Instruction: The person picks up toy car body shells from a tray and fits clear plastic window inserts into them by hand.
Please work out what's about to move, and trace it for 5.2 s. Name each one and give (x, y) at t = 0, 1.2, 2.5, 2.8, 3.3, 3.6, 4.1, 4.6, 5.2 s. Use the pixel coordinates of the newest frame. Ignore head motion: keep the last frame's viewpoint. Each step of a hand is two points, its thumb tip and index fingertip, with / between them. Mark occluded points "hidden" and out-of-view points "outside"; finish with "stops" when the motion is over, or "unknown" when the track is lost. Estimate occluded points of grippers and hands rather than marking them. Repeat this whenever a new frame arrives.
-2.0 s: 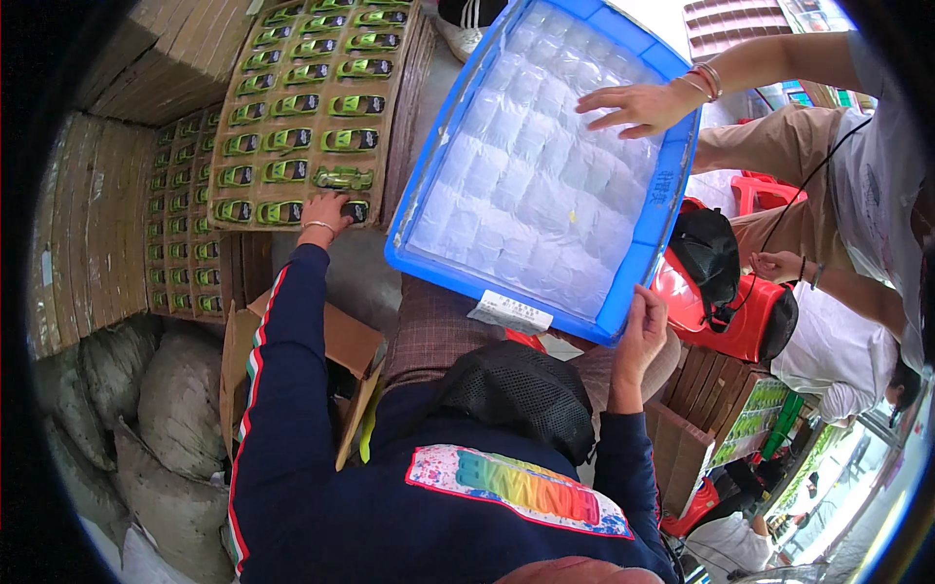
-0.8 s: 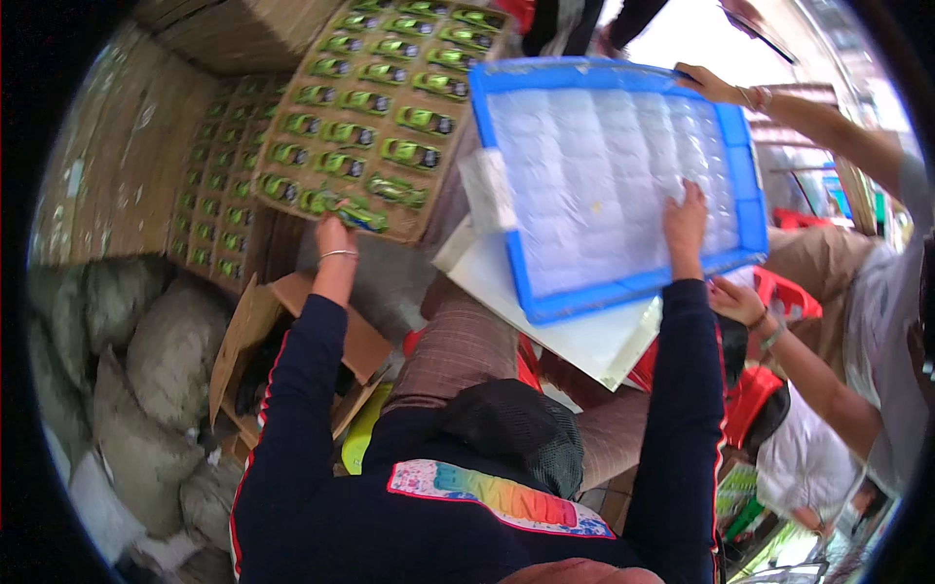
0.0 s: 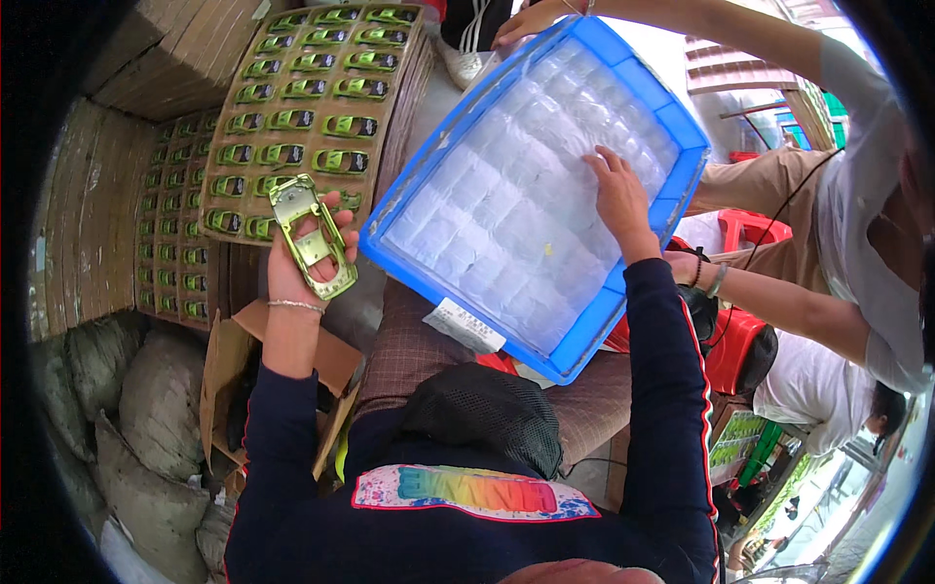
green toy car body shell: (313, 237) (394, 283) (440, 292) (430, 298) (397, 306) (356, 308) (373, 297) (447, 275) (499, 265)
clear plastic window insert: (587, 155) (620, 257) (591, 333) (589, 337) (598, 365) (593, 368) (606, 366) (635, 332) (610, 299)
left hand: (286, 214)/(330, 196) (354, 238)/(432, 239) (413, 249)/(469, 260) (400, 254)/(457, 268) (366, 269)/(427, 275) (318, 274)/(375, 280) (339, 261)/(396, 266) (417, 231)/(477, 242) (475, 218)/(528, 234)
right hand: (607, 183)/(590, 161) (612, 266)/(615, 262) (606, 336)/(609, 322) (607, 340)/(609, 328) (618, 373)/(621, 356) (615, 376)/(620, 360) (627, 371)/(629, 357) (644, 335)/(646, 312) (605, 301)/(618, 263)

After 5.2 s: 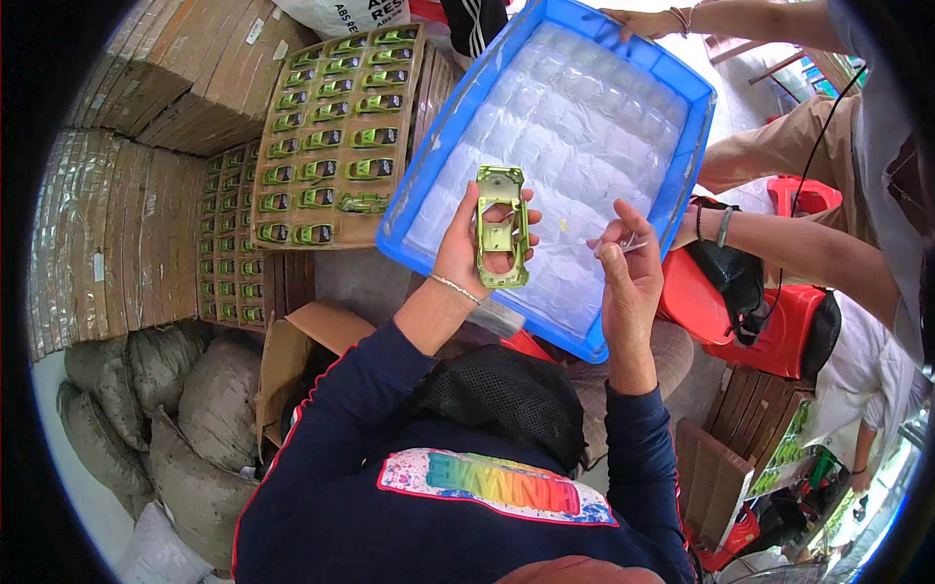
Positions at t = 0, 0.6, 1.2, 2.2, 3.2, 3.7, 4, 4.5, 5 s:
green toy car body shell: (501, 226) (531, 246) (572, 253) (563, 267) (572, 278) (579, 266) (583, 277) (577, 295) (589, 164)
clear plastic window insert: (614, 244) (599, 252) (568, 263) (569, 261) (564, 268) (560, 245) (567, 246) hidden hidden
left hand: (469, 183)/(529, 195) (493, 188)/(552, 199) (519, 189)/(575, 195) (521, 192)/(579, 195) (516, 201)/(578, 202) (516, 204)/(590, 218) (529, 209)/(596, 223) (534, 214)/(596, 233) (576, 211)/(621, 207)
right hand: (605, 245)/(618, 206) (596, 263)/(628, 226) (563, 294)/(593, 277) (584, 319)/(589, 291) (623, 272)/(592, 261) (582, 305)/(563, 285) (603, 294)/(573, 281) (590, 335)/(600, 313) (608, 328)/(609, 296)

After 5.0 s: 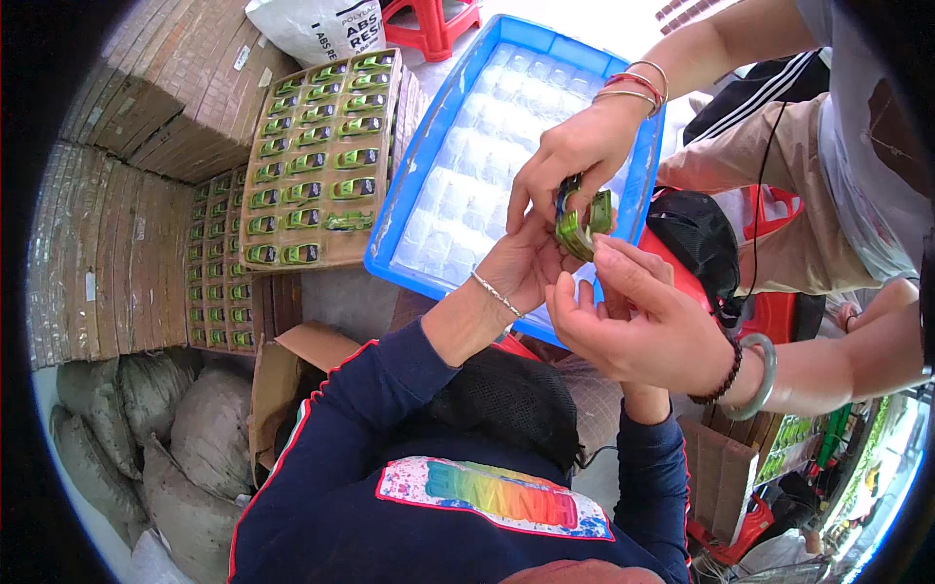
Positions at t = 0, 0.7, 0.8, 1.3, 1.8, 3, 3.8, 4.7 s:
left hand: (539, 195)/(582, 191) (473, 210)/(496, 207) (457, 212)/(477, 208) (452, 220)/(468, 214) (454, 219)/(470, 213) (456, 230)/(470, 226) stops
right hand: (581, 298)/(577, 264) (576, 305)/(581, 278) (570, 311)/(571, 285) (555, 323)/(552, 302) (550, 322)/(547, 304) stops

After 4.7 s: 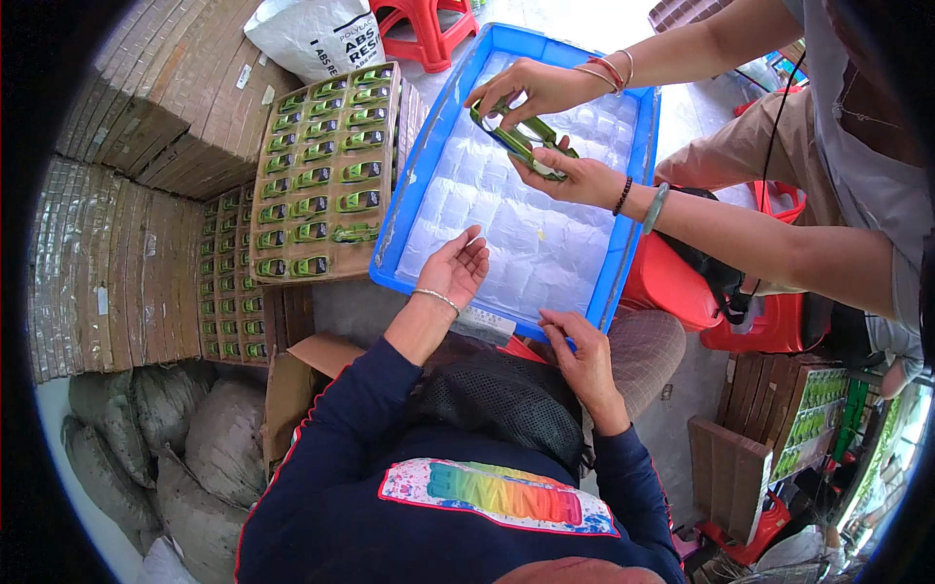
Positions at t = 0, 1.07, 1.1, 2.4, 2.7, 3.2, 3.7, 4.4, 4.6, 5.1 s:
green toy car body shell: (523, 139) (523, 139) (523, 139) (502, 257) (501, 271) (447, 260) (298, 270) (352, 256) (345, 245) (351, 255)
left hand: (461, 236)/(476, 230) (462, 232)/(476, 227) (461, 231)/(476, 226) (491, 231)/(472, 217) (487, 239)/(484, 232) (449, 235)/(452, 225) (297, 279)/(296, 274) (352, 259)/(340, 251) (348, 241)/(342, 228) (366, 248)/(370, 242)
right hand: (550, 329)/(548, 314) (551, 331)/(548, 317) (551, 331)/(548, 317) (556, 325)/(552, 314) (560, 291)/(558, 277) (502, 266)/(501, 255) (475, 246)/(474, 228) (518, 267)/(517, 257) (527, 255)/(524, 248) (522, 255)/(518, 254)

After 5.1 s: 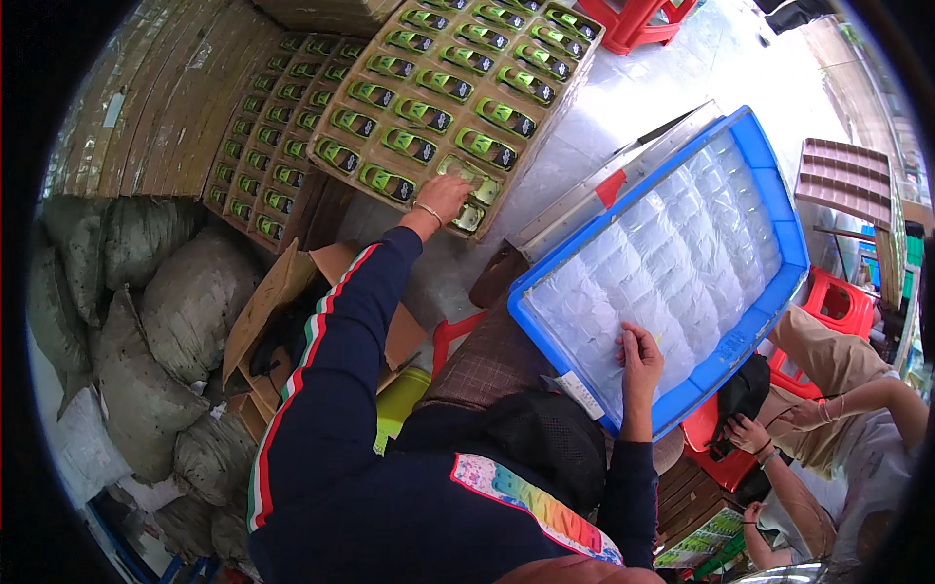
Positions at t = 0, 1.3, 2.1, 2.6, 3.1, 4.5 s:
green toy car body shell: (485, 149) (490, 141) (531, 108) (672, 256) (674, 350) (647, 344)
clear plastic window insert: hidden (729, 220) (742, 227) (744, 301) (730, 356) (718, 323)
left hand: (463, 195)/(470, 191) (465, 150)/(481, 127) (487, 102)/(527, 100) (637, 201)/(678, 229) (659, 305)/(684, 319) (649, 282)/(665, 314)
right hand: (629, 333)/(624, 326) (737, 239)/(745, 224) (735, 225)/(749, 219) (774, 289)/(756, 271) (744, 353)/(737, 336) (752, 335)/(750, 317)

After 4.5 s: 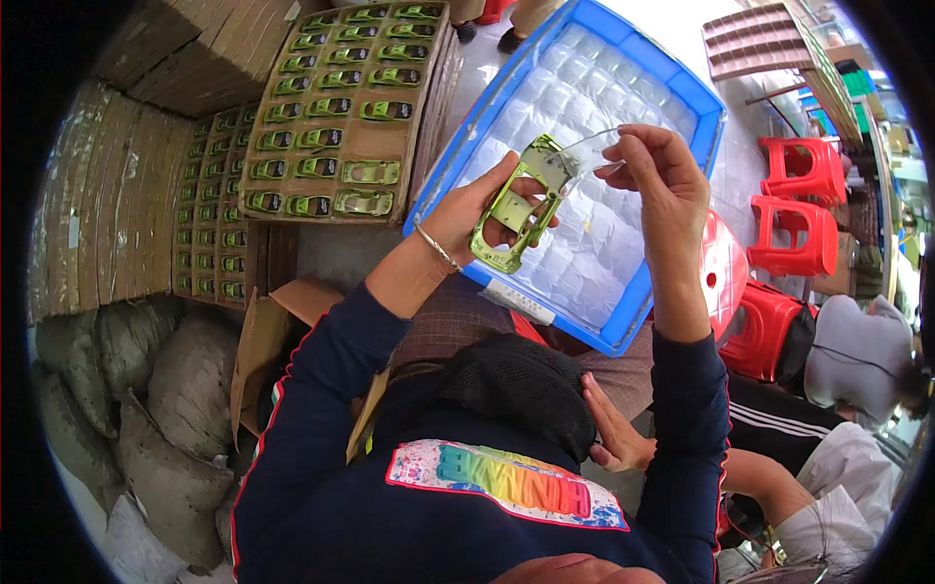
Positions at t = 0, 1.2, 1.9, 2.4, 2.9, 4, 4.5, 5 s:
green toy car body shell: (523, 204) (573, 204) (536, 200) (561, 207) (525, 204) (534, 193) (603, 264) (562, 239)
clear plastic window insert: (587, 152) (596, 216) (600, 226) (599, 224) (599, 249) (618, 265) (635, 213) (627, 221)
left hand: (508, 157)/(554, 186) (553, 204)/(565, 162) (503, 144)/(530, 160) (575, 232)/(568, 147) (478, 173)/(549, 163) (490, 158)/(554, 158) (545, 250)/(601, 204) (531, 197)/(581, 212)
right hand: (629, 143)/(621, 132) (628, 221)/(623, 221) (626, 235)/(625, 228) (625, 240)/(618, 236) (615, 268)/(617, 238) (631, 288)/(637, 275) (659, 221)/(647, 208) (655, 232)/(653, 218)

